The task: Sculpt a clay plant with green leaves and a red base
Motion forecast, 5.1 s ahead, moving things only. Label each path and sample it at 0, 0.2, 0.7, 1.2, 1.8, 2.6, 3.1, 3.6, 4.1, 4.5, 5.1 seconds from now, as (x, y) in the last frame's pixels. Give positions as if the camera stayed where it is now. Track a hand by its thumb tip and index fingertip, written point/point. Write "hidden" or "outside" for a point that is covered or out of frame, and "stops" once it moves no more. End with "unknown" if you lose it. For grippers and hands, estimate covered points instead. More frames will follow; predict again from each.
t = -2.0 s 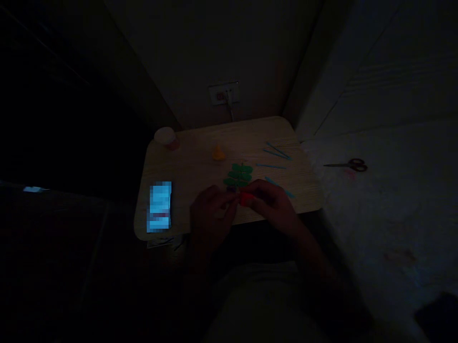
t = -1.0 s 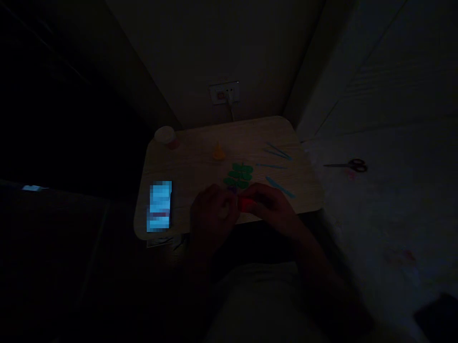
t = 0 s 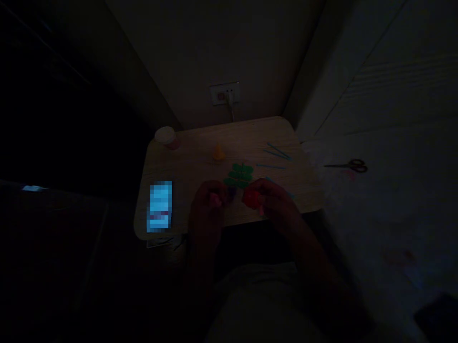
red clay lump: (251, 198) (251, 198) (251, 198) (250, 197) (243, 193) (238, 196) (240, 198) (239, 198) (234, 198) (237, 195) (225, 187)
left hand: (221, 194)/(223, 192) (221, 194)/(220, 187) (224, 189)/(218, 189) (221, 195)/(214, 189) (241, 194)/(238, 190) (237, 193)/(233, 194) (239, 194)/(235, 195) (240, 194)/(236, 195) (231, 191)/(234, 193) (236, 192)/(234, 191) (227, 186)/(223, 179)
right hand: (254, 197)/(249, 192) (254, 197)/(249, 192) (253, 196)/(247, 192) (252, 195)/(247, 192) (239, 202)/(248, 187) (247, 197)/(243, 197) (249, 196)/(247, 200) (250, 198)/(249, 202) (256, 191)/(251, 189) (247, 192)/(240, 193) (253, 191)/(245, 194)

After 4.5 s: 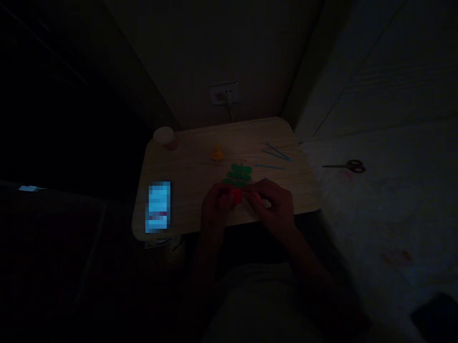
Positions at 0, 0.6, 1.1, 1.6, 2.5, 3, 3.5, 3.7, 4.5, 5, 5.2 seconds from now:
red clay lump: (235, 195) (224, 188) (212, 175) stops
pink clay piece: hidden hidden hidden (210, 191) (175, 149) (161, 132) (163, 133) (149, 117) (232, 174) (238, 181) (236, 184)
left hand: (235, 192)/(233, 191) (226, 186)/(222, 180) (215, 176)/(215, 168) (207, 183)/(218, 176) unknown
right hand: (246, 193)/(239, 194) (252, 191)/(244, 194) (251, 190)/(245, 194) (234, 186)/(224, 167) (253, 194)/(238, 187) (264, 193)/(255, 193) (267, 193)/(257, 192) (268, 192)/(259, 191) (235, 182)/(233, 165) (244, 181)/(235, 183) (242, 182)/(236, 188)

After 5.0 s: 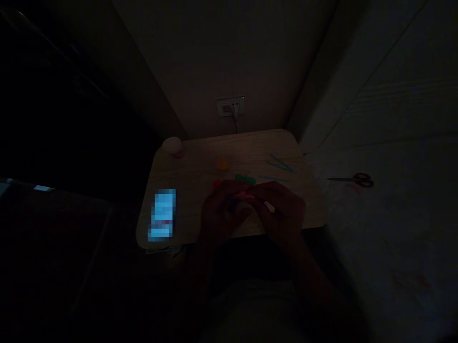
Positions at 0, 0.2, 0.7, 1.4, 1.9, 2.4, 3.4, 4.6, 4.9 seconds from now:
pink clay piece: (243, 195) (241, 198) (220, 192) (233, 194) (239, 198) (236, 196) (248, 203) (250, 204) (252, 204)
left hand: (251, 205)/(245, 190) (251, 202)/(245, 196) (223, 188)/(213, 187) (234, 191)/(227, 192) (238, 199)/(235, 195) (235, 197)/(230, 195) (229, 195)/(231, 204) (245, 210)/(244, 191) (249, 214)/(250, 196)
right hand: (249, 195)/(240, 198) (247, 196)/(240, 202) (271, 174)/(266, 173) (231, 204)/(241, 207) (236, 201)/(251, 204) (237, 203)/(245, 201) (244, 198)/(245, 206) (242, 205)/(243, 203) (243, 201)/(255, 212)

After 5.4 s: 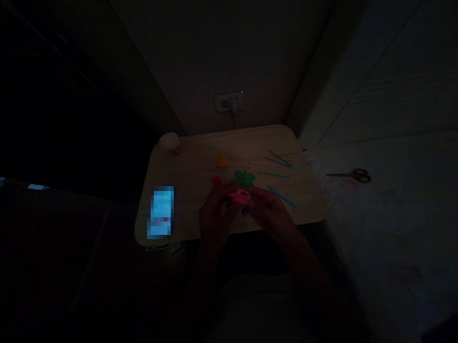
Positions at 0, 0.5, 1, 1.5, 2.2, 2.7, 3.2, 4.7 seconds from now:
pink clay piece: (240, 197) (241, 202) (246, 201) (250, 199) (247, 199) (246, 200) (247, 201) (252, 198)
left hand: (241, 201)/(237, 190) (240, 203)/(236, 200) (245, 204)/(249, 192) (247, 209)/(238, 182) (249, 209)/(246, 189) (245, 203)/(245, 191) (246, 207)/(248, 195) (239, 205)/(243, 194)
right hand: (244, 204)/(239, 193) (237, 206)/(232, 201) (240, 201)/(234, 196) (242, 198)/(241, 201) (246, 197)/(241, 195) (252, 196)/(240, 189) (241, 206)/(240, 201) (250, 192)/(250, 201)

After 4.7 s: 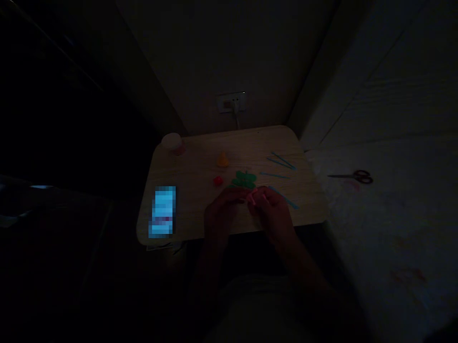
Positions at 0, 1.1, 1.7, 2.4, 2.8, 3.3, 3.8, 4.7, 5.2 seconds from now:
pink clay piece: (254, 198) (251, 208) (252, 204) (242, 202) (243, 202) (249, 205) (249, 205) (232, 206) (247, 207)
left hand: (241, 205)/(245, 195) (246, 215)/(248, 195) (247, 211)/(249, 197) (242, 204)/(241, 197) (236, 203)/(235, 202) (238, 206)/(243, 212) (246, 210)/(245, 192) (234, 206)/(227, 201) (246, 210)/(252, 206)
right hand: (252, 193)/(251, 201) (242, 207)/(246, 216) (250, 196)/(247, 210) (250, 200)/(241, 198) (239, 212)/(238, 195) (241, 207)/(239, 204) (244, 205)/(246, 221) (244, 214)/(238, 205) (245, 205)/(243, 204)

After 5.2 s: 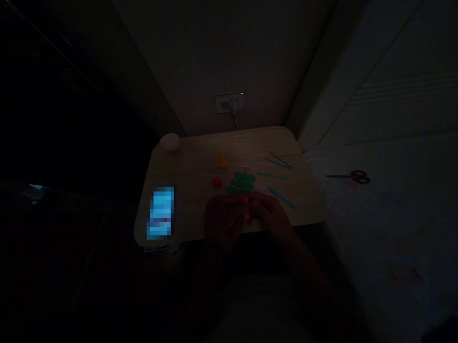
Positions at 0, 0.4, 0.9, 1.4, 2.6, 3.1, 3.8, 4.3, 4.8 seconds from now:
pink clay piece: (245, 208) (244, 200) (252, 205) (251, 214) (241, 216) (248, 213) (245, 211) (237, 208) (240, 210)
left hand: (245, 211)/(251, 207) (244, 211)/(250, 202) (253, 213)/(256, 204) (259, 227)/(256, 198) (252, 225)/(246, 215) (254, 223)/(253, 204) (247, 217)/(246, 205) (241, 207)/(239, 207) (244, 210)/(246, 204)
right hand: (244, 205)/(242, 204) (237, 215)/(239, 202) (241, 209)/(242, 203) (240, 209)/(248, 222) (250, 215)/(237, 216) (244, 213)/(242, 215) (247, 209)/(239, 214) (239, 207)/(234, 206) (237, 210)/(236, 207)

